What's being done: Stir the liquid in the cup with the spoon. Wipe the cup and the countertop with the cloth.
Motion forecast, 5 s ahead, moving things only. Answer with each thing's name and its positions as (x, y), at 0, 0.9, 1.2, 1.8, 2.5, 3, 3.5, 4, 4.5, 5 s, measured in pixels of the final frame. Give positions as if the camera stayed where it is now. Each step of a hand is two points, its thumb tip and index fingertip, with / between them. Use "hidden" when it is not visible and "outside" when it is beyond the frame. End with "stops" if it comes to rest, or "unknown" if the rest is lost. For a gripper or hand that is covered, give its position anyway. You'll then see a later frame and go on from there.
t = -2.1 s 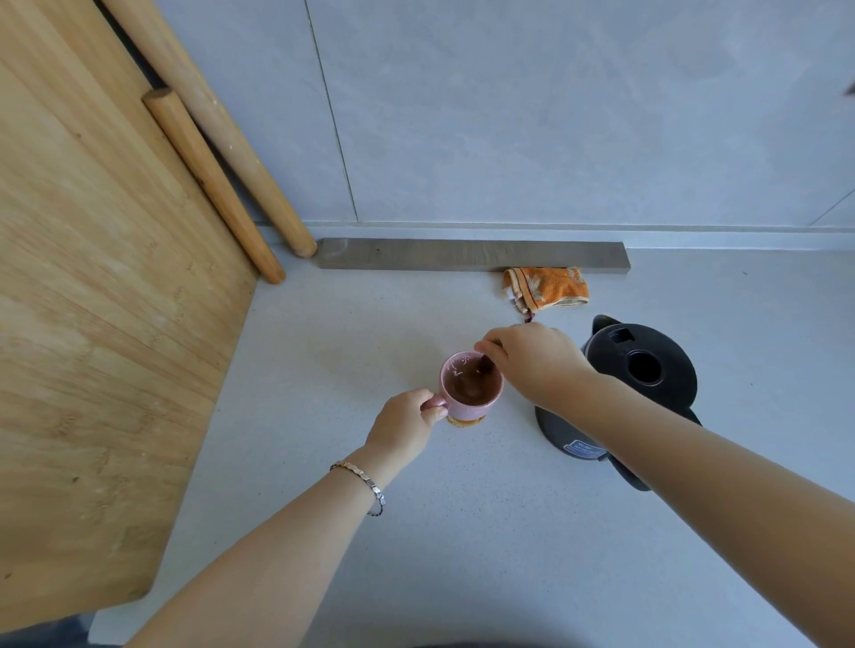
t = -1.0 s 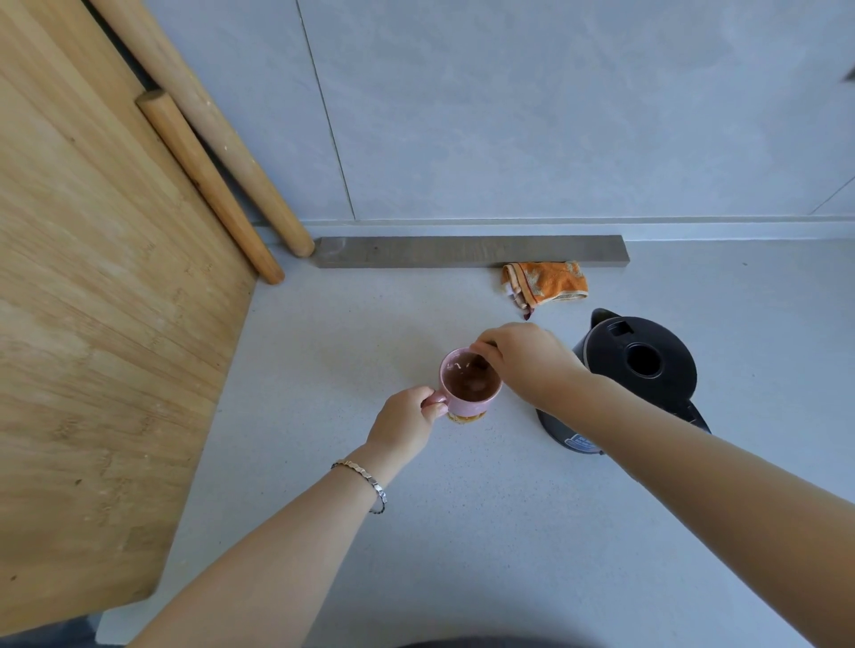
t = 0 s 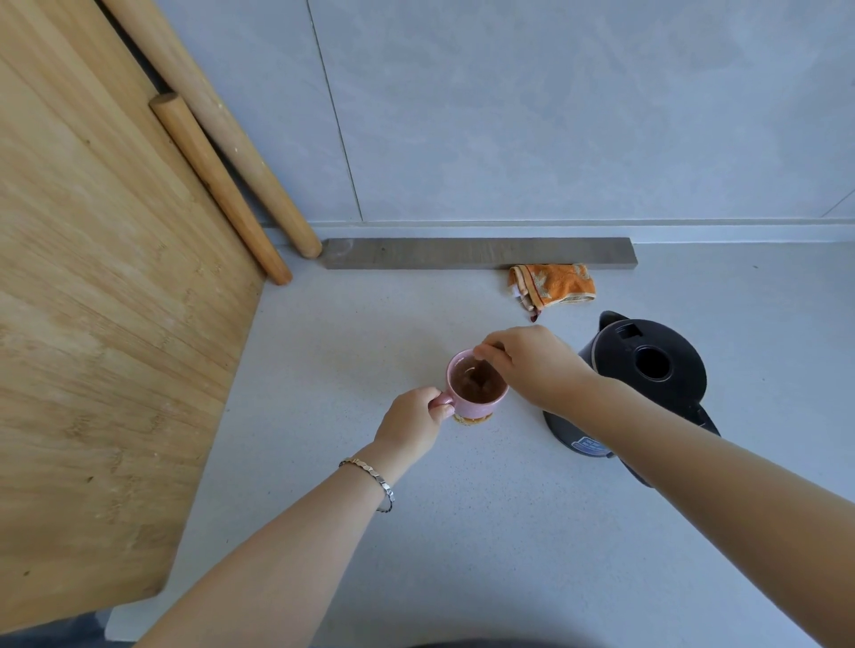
metal spoon: (481, 366) (539, 355) (548, 371) (567, 307) (585, 227) (555, 248) stops
pink cup: (476, 383) (477, 384) (476, 384) (476, 382) (474, 383) (474, 383) (474, 383) (473, 385) (420, 377) (395, 357)
orange patterned cloth: (549, 285) (549, 285) (549, 285) (549, 285) (549, 285) (549, 285) (542, 282) (520, 287) (505, 372) (434, 402)
left hand: (446, 405)/(444, 413) (446, 405)/(440, 415) (447, 406)/(440, 416) (455, 402)/(446, 411) (431, 282)/(441, 279) (422, 296)/(435, 291) (405, 332)/(422, 329) (459, 423)/(457, 422) (395, 415)/(397, 415) (373, 395)/(375, 394)
right hand: (480, 344)/(478, 354) (569, 357)/(548, 356) (574, 372)/(551, 374) (624, 280)/(605, 297) (641, 219)/(640, 219) (595, 237)/(599, 251) (565, 278)/(560, 271) (536, 271)/(538, 258) (500, 399)/(504, 381) (434, 452)/(443, 441)

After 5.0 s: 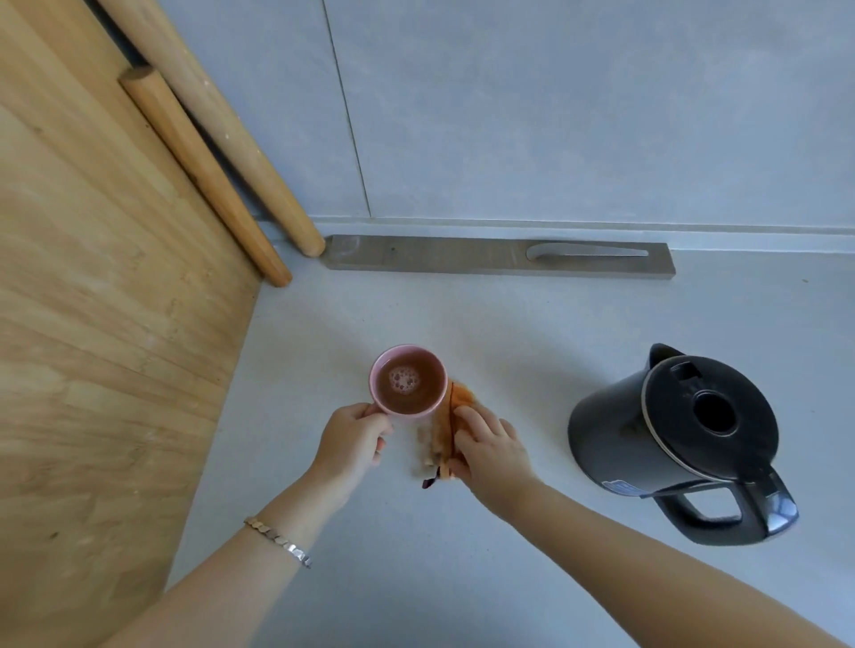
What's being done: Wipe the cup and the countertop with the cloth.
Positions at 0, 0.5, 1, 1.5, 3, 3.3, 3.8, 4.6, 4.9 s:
pink cup: (409, 382) (406, 378) (416, 394) (423, 418) (480, 428) (498, 426) stops
orange patterned cloth: (449, 428) (463, 395) (494, 424) (496, 552) (511, 506) (548, 503) (595, 533) (585, 491) (573, 420)
left hand: (383, 426)/(386, 428) (384, 422)/(384, 430) (391, 440)/(394, 449) (392, 466)/(394, 474) (435, 476)/(448, 501) (452, 474)/(466, 500) (465, 480)/(465, 485) (478, 463)/(456, 425) (614, 445)/(610, 365)
right hand: (448, 486)/(458, 473) (473, 407)/(455, 365) (510, 435)/(490, 413) (508, 524)/(478, 522) (493, 440)/(475, 475) (553, 429)/(529, 467) (591, 484)/(565, 504) (548, 488)/(565, 459) (535, 498)/(553, 353)

